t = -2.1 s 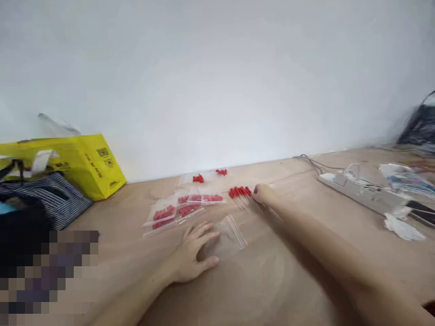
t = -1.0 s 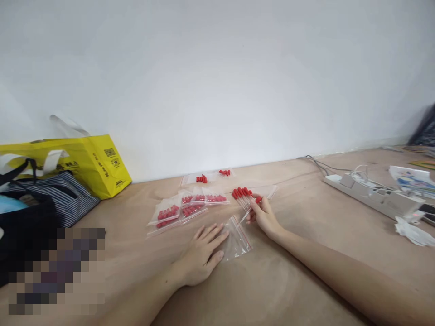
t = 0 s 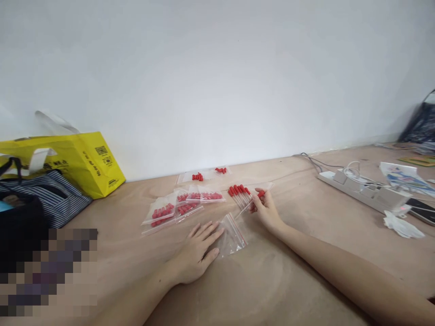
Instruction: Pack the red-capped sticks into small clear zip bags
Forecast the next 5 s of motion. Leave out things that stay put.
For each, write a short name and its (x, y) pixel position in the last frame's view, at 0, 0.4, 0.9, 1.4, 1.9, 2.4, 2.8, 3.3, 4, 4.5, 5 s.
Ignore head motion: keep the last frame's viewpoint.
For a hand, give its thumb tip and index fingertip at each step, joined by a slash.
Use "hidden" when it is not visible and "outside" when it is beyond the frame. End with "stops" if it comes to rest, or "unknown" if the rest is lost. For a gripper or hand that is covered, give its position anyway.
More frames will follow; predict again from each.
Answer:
red-capped stick: (249, 204) (248, 206) (249, 206) (231, 223) (235, 224) (235, 227) (229, 235) (227, 234) stops
right hand: (254, 194)/(256, 191) (250, 197)/(252, 195) (251, 197)/(253, 194) (236, 217)/(235, 217) (233, 220)/(233, 215) (242, 220)/(242, 212) (244, 230)/(241, 220) (239, 230)/(240, 214) (239, 224)/(236, 210) (245, 194)/(247, 189) (247, 186)/(247, 181)

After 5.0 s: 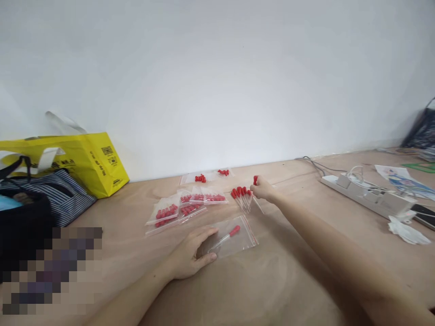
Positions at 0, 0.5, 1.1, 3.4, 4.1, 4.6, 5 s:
red-capped stick: (253, 193) (261, 211) (241, 228) hidden hidden hidden hidden
red-capped stick: hidden (254, 200) (254, 200) (254, 200) (253, 200) (258, 199) (254, 209)
right hand: (250, 188)/(250, 183) (259, 202)/(264, 194) (249, 228)/(250, 220) (245, 239)/(239, 237) (252, 193)/(255, 192) (255, 194)/(253, 187) (254, 205)/(257, 200)

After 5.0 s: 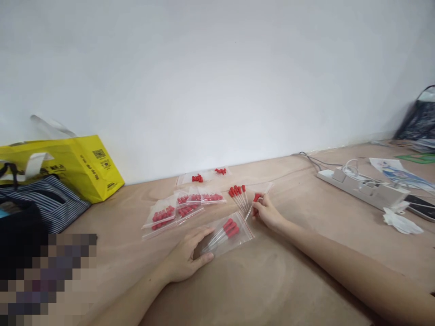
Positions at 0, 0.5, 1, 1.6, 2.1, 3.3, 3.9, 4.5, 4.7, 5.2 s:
small clear zip bag: (226, 235) (225, 235) (223, 234) (225, 234) (225, 234) (224, 235) (223, 237) (221, 221) stops
red-capped stick: (251, 207) (235, 229) (220, 230) hidden hidden hidden hidden hidden hidden hidden
red-capped stick: (245, 196) (245, 196) (245, 196) (244, 194) (254, 193) (232, 230) hidden hidden hidden hidden
left hand: (211, 254)/(215, 230) (212, 255)/(215, 229) (212, 256)/(215, 229) (212, 256)/(215, 230) (212, 256)/(215, 230) (212, 254)/(215, 228) (210, 249)/(220, 232) (216, 245)/(221, 234) (213, 243)/(219, 239) (222, 237)/(224, 231)
right hand: (252, 203)/(255, 197) (243, 227)/(246, 224) (239, 227)/(244, 231) (241, 188)/(243, 188) (245, 183)/(244, 183) (243, 233)/(241, 231) (242, 238)/(241, 239) (244, 230)/(236, 229) (240, 228)/(237, 227) (238, 227)/(238, 228)

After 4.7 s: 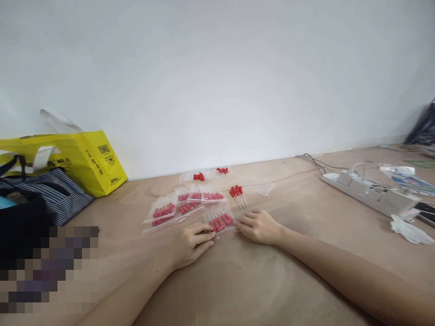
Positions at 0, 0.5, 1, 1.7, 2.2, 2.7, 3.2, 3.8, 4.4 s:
small clear zip bag: (219, 218) (221, 217) (221, 217) (219, 217) (220, 218) (221, 222) (231, 182) (220, 192) (220, 192)
left hand: (212, 242)/(218, 239) (221, 236)/(223, 231) (212, 231)/(215, 234) (220, 232)/(224, 234) (205, 231)/(210, 231) (211, 238)/(215, 239) (207, 231)/(210, 231) stops
right hand: (240, 229)/(237, 228) (238, 228)/(238, 229) (237, 226)/(237, 228) (229, 231)/(228, 232) (234, 230)/(232, 233) (233, 232)/(228, 231) (239, 180)/(239, 182) (250, 190)/(255, 189) (257, 192)/(263, 192)

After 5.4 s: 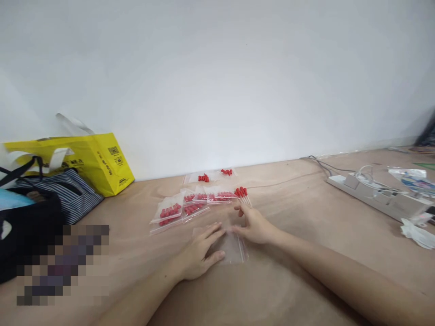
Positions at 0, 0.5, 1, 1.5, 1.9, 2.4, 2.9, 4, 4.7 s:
small clear zip bag: (223, 245) (221, 239) (220, 241) (221, 241) (220, 240) (219, 237) (221, 235) (221, 234) (228, 233)
red-capped stick: (248, 199) (248, 199) (248, 199) (248, 199) (248, 199) (248, 199) (248, 199) (259, 202) (234, 232)
left hand: (222, 252)/(227, 231) (221, 249)/(224, 227) (223, 246)/(230, 219) (222, 237)/(230, 232) (221, 236)/(227, 228) (227, 253)/(229, 224) (220, 249)/(222, 224) (220, 247)/(222, 224) (224, 245)/(226, 222)
right hand: (232, 230)/(234, 215) (241, 238)/(240, 236) (235, 240)/(233, 215) (234, 238)/(234, 216) (242, 240)/(232, 243) (242, 259)/(225, 252) (246, 259)/(229, 225) (260, 187)/(261, 190) (242, 227)/(245, 224)

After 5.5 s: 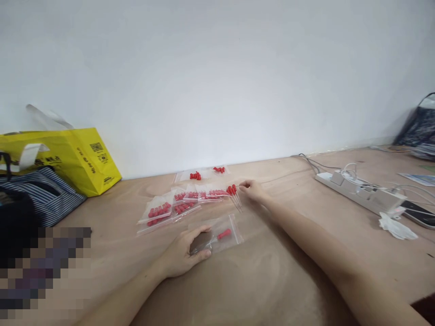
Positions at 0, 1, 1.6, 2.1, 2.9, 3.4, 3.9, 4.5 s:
red-capped stick: (237, 197) (246, 215) (222, 238) (217, 239) (217, 239) hidden hidden hidden
red-capped stick: hidden (237, 199) (237, 199) (237, 199) (251, 209) (233, 227) (222, 239) (216, 238)
right hand: (239, 189)/(238, 190) (252, 199)/(253, 200) (235, 235)/(234, 222) (238, 192)/(239, 191) (255, 194)/(256, 197) (243, 215)/(246, 215) (234, 239)/(232, 233) (236, 192)/(236, 192)

